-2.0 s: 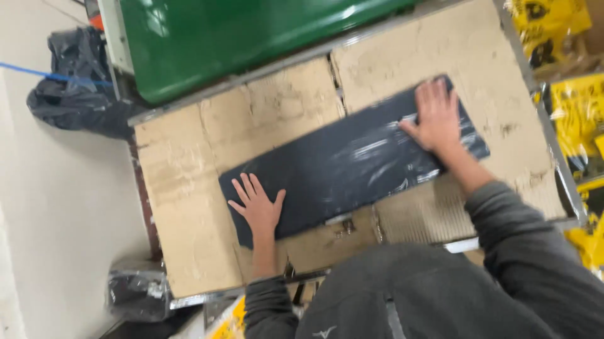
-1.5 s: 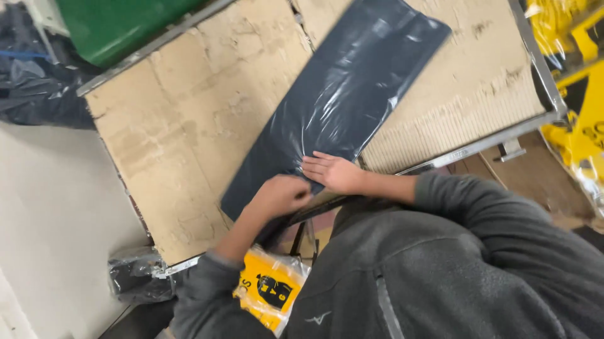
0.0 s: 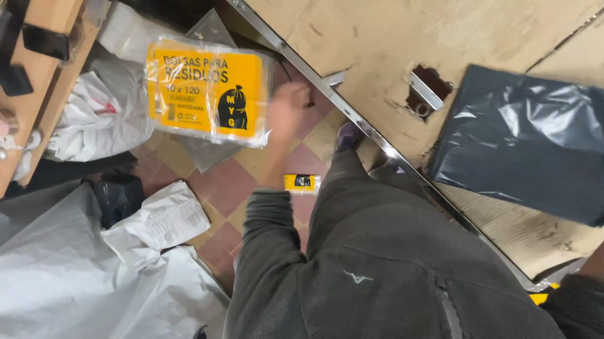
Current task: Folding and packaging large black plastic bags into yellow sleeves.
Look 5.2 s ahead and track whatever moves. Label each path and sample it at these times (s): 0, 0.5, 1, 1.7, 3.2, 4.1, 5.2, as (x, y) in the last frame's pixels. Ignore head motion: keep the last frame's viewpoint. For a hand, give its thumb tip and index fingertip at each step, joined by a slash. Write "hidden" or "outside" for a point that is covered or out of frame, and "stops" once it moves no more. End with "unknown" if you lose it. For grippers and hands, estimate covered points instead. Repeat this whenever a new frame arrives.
black plastic bags: hidden hidden (530, 173) (513, 248) (464, 207) hidden hidden
yellow printed sleeve: (208, 91) (220, 79) (222, 74) outside (578, 162) outside hidden
left hand: (307, 95)/(304, 89) (264, 84)/(260, 84) (235, 59)/(233, 52) (547, 137)/(559, 129) (440, 165)/(473, 159) (576, 168)/(582, 166) outside

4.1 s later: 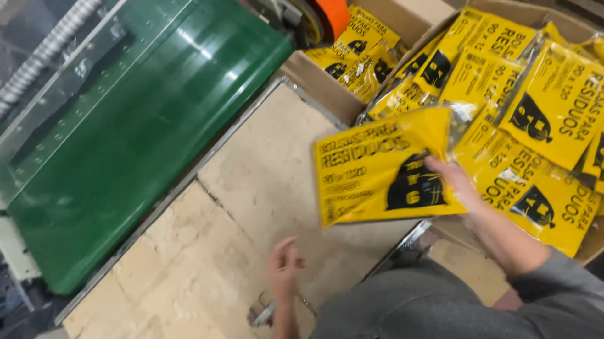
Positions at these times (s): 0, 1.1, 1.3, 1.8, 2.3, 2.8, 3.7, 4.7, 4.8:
black plastic bags: hidden (96, 121) (96, 121) (144, 175) (207, 285) (211, 223) (229, 241) (259, 218) (258, 217)
left hand: (293, 250)/(294, 241) (179, 208)/(183, 204) (156, 217)/(166, 206) (150, 282)/(157, 270) outside outside (268, 319)/(241, 307) (148, 241)/(167, 229) (140, 252)/(163, 235)
right hand: (427, 158)/(414, 162) (395, 188)/(398, 192) (382, 241)/(386, 245) (319, 221)/(322, 214) (327, 276)/(320, 271) (273, 173)/(282, 169) (295, 295)/(273, 274) (218, 135)/(212, 127) (221, 137)/(214, 128)

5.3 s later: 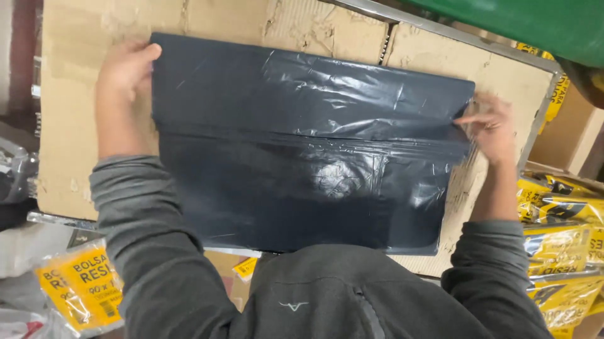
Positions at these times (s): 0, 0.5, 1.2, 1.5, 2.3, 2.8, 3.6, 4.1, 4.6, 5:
black plastic bags: (307, 146) (306, 113) (299, 131) (299, 127) (320, 194) (395, 202) (364, 215) (387, 183) (401, 163) (430, 236)
yellow printed sleeve: (92, 282) (92, 282) (92, 282) (92, 282) (92, 282) (92, 282) (92, 282) (96, 263) (57, 267) (309, 171)
right hand: (467, 126)/(457, 117) (513, 106)/(522, 103) (319, 173)/(333, 138) (378, 139)/(415, 113) (277, 227)/(278, 199) (377, 239)/(362, 234) unknown

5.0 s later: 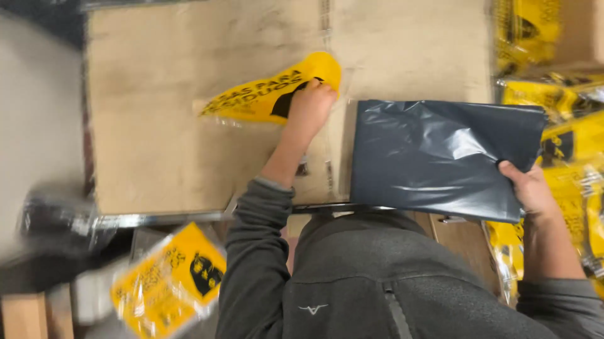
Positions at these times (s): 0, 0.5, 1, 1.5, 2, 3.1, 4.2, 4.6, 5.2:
black plastic bags: (444, 158) (454, 179) (447, 141) (380, 157) (385, 194) hidden hidden hidden hidden
yellow printed sleeve: (274, 92) (352, 51) (344, 55) (339, 50) (394, 113) outside hidden hidden hidden
black plastic bags: hidden hidden hidden hidden hidden hidden outside outside (280, 41)
left hand: (328, 101)/(328, 100) (377, 106)/(374, 105) (343, 142)/(340, 119) (312, 134)/(312, 115) (336, 194)/(348, 177) (395, 102)/(397, 95) outside outside (218, 179)/(200, 172)
right hand: (503, 163)/(501, 150) (515, 192)/(513, 179) (496, 163)/(495, 160) (413, 92)/(407, 90) (435, 188)/(435, 188) outside (496, 131)/(493, 134) (413, 154)/(412, 157) (418, 86)/(455, 54)

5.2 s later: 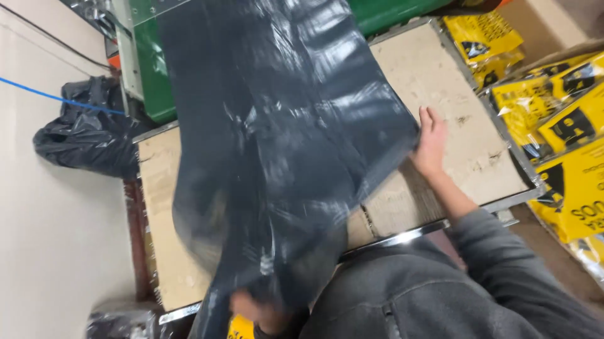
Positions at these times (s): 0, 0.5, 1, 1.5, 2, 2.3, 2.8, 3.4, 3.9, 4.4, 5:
black plastic bags: (283, 141) (274, 130) (299, 130) (320, 162) (322, 159) (322, 174) (331, 189) (311, 163) (316, 172) (316, 176) (333, 174)
left hand: (257, 271)/(240, 268) (152, 92)/(135, 73) (239, 237)/(232, 247) (241, 240)/(229, 244) (295, 154)/(276, 140) (262, 142)/(264, 137) (206, 176)/(203, 177) (205, 211)/(203, 206) (318, 184)/(300, 169) (309, 166)/(285, 148) (288, 251)/(287, 247)
right hand: (405, 140)/(423, 109) (410, 78)/(403, 77) (419, 131)/(426, 133) (435, 164)/(442, 158) (372, 58)/(379, 51) (369, 65)/(368, 55) (414, 94)/(402, 94) (431, 91)/(426, 88) (336, 181)/(327, 157) (313, 159)/(312, 130) (325, 241)/(310, 213)

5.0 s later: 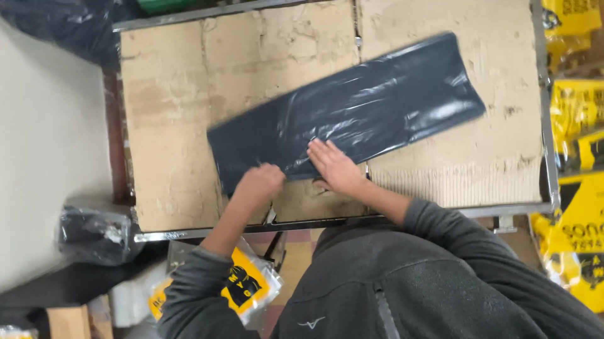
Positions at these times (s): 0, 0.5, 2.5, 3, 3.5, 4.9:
black plastic bags: (347, 113) (417, 124) (419, 122) (471, 165) (462, 176) (439, 155)
yellow printed sleeve: (231, 282) (231, 282) (185, 283) (317, 80) (390, 49) (465, 73)
left hand: (277, 184)/(276, 179) (341, 104)/(366, 142) (189, 292)/(190, 284) (370, 105)/(370, 106) (396, 115)/(390, 106) (396, 149)/(412, 131)
right hand: (319, 184)/(311, 151) (421, 158)/(403, 163) (466, 105)/(465, 99) (537, 167)/(534, 155) (523, 188)/(522, 175) (500, 130)/(493, 136)

